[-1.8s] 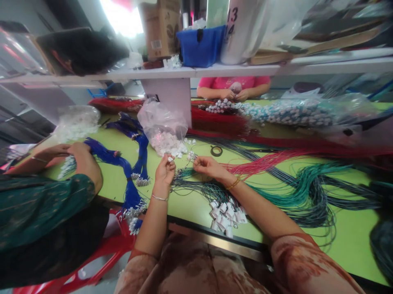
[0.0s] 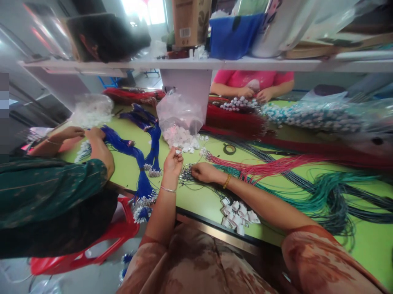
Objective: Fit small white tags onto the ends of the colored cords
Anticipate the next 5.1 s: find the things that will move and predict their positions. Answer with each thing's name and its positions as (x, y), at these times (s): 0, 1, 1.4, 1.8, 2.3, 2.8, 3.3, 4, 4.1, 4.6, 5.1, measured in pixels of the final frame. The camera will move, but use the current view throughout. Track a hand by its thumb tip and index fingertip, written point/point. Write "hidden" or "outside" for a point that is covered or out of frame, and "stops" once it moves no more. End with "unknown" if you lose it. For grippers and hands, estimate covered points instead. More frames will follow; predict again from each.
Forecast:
small white plastic tag: (178, 152) (200, 157) (202, 158) (205, 161) (193, 165) (197, 158) (202, 159) (206, 162) (205, 162) (206, 164) (207, 165)
left hand: (175, 147)/(177, 149) (200, 153)/(201, 153) (204, 154)/(205, 154) (208, 156)/(208, 155) (198, 159)/(197, 163) (199, 154)/(197, 155) (204, 154)/(202, 156) (209, 157)/(208, 158) (208, 156)/(207, 158) (211, 160)/(209, 161) (212, 160)/(210, 162)
right hand: (193, 174)/(195, 176) (208, 158)/(212, 163) (210, 158)/(213, 164) (208, 160)/(211, 165) (203, 167)/(204, 168) (203, 155)/(202, 156) (211, 159)/(212, 162) (210, 160)/(212, 164) (216, 153)/(214, 157) (214, 157)/(215, 157) (218, 155)/(218, 156)

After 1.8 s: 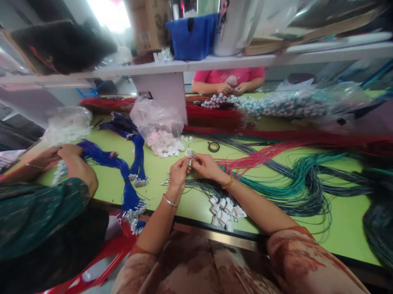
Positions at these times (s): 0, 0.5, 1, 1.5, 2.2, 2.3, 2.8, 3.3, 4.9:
small white plastic tag: (190, 163) (178, 170) (178, 164) (185, 164) (192, 165) (190, 165) (191, 168) (192, 169) (199, 166)
left hand: (190, 159)/(191, 158) (182, 164)/(182, 167) (181, 158)/(180, 160) (185, 158)/(185, 160) (191, 160)/(191, 161) (190, 160)/(190, 161) (194, 162)/(193, 164) (195, 163)/(194, 164) (197, 163)/(197, 160)
right hand: (192, 163)/(195, 168) (189, 170)/(190, 171) (185, 159)/(185, 160) (194, 162)/(195, 164) (194, 162)/(196, 167) (198, 155)/(198, 159) (199, 158)/(201, 158) (203, 155)/(203, 157) (205, 167)/(206, 171)

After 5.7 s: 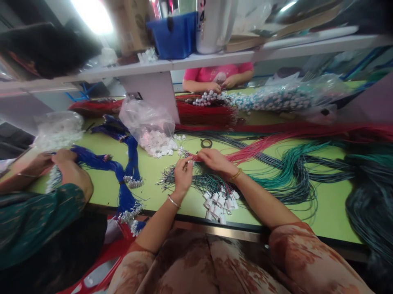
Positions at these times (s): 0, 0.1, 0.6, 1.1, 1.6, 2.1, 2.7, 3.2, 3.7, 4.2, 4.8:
small white plastic tag: (191, 163) (207, 173) (203, 181) stops
small white plastic tag: hidden hidden hidden (179, 152) (174, 154) (180, 162) (182, 164) (179, 170) (187, 177) (184, 171) (180, 166)
left hand: (194, 163)/(195, 160) (208, 176)/(211, 170) (182, 160)/(184, 156) (181, 156)/(182, 155) (179, 155)/(177, 153) (180, 160)/(180, 160) (181, 160)/(181, 164) (182, 164)/(179, 169) (191, 174)/(187, 177) (186, 168)/(185, 170) (178, 162)/(178, 164)
right hand: (198, 155)/(203, 161) (206, 142)/(207, 152) (183, 162)/(186, 161) (185, 161)/(187, 161) (188, 159)/(189, 160) (187, 166)/(187, 166) (187, 167)/(187, 168) (187, 162)/(187, 166) (187, 164)/(188, 164) (183, 157)/(185, 159) (188, 165)/(192, 169)

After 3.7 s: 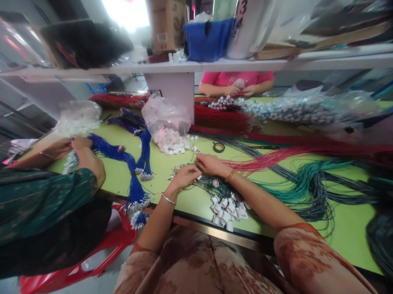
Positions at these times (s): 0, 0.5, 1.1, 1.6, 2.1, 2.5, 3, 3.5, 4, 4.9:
small white plastic tag: (199, 176) (197, 170) (192, 164) (195, 165) (196, 165) (195, 163) (197, 165) stops
left hand: (203, 174)/(199, 176) (199, 167)/(197, 169) (192, 160)/(191, 162) (196, 162)/(194, 162) (197, 162)/(196, 162) (195, 160)/(196, 160) (198, 162)/(198, 161) (202, 164)/(203, 163) (200, 164)/(200, 163) (200, 163)/(200, 161)
right hand: (198, 164)/(199, 164) (197, 156)/(198, 158) (201, 165)/(204, 169) (201, 165)/(204, 168) (202, 166)/(203, 168) (204, 164)/(205, 166) (202, 166)/(204, 169) (206, 156)/(208, 157) (210, 154)/(211, 155) (204, 165)/(207, 169)

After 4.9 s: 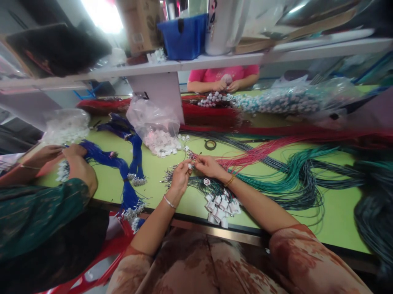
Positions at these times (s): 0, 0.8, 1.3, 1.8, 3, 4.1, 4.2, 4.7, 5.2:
small white plastic tag: (190, 166) (225, 190) hidden hidden hidden hidden hidden hidden hidden
small white plastic tag: hidden hidden hidden (155, 147) (182, 165) (183, 169) (184, 168) (178, 161) (180, 161)
left hand: (191, 163)/(191, 162) (226, 196)/(230, 186) (172, 156)/(176, 156) (160, 148)/(159, 146) (180, 156)/(183, 165) (185, 164)/(185, 166) (185, 163)/(186, 165) (178, 158)/(177, 159) (180, 159)/(179, 159)
right hand: (195, 165)/(199, 168) (191, 166)/(194, 167) (185, 180)/(186, 182) (182, 172)/(185, 172) (187, 167)/(189, 169) (193, 158)/(194, 160) (189, 157)/(191, 159) (185, 160)/(188, 163) (191, 164)/(192, 166)

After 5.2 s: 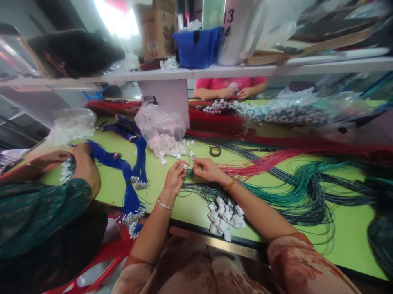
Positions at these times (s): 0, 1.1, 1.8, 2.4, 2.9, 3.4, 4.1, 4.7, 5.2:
small white plastic tag: (185, 167) (197, 173) (193, 172) (192, 170) (195, 171) hidden hidden hidden hidden
small white plastic tag: hidden hidden hidden hidden hidden hidden hidden (170, 156) (182, 165)
left hand: (186, 165)/(185, 165) (198, 170)/(196, 171) (195, 168)/(193, 170) (191, 166)/(192, 166) (196, 167)/(194, 169) (216, 188)/(218, 185) (166, 164)/(168, 162) (170, 156)/(168, 153) (182, 164)/(181, 162)
right hand: (196, 171)/(197, 173) (201, 162)/(203, 163) (205, 157)/(205, 159) (198, 169)/(201, 173) (199, 172)/(201, 174) (199, 166)/(201, 169) (189, 182)/(189, 184) (183, 165)/(186, 166) (191, 167)/(193, 171)

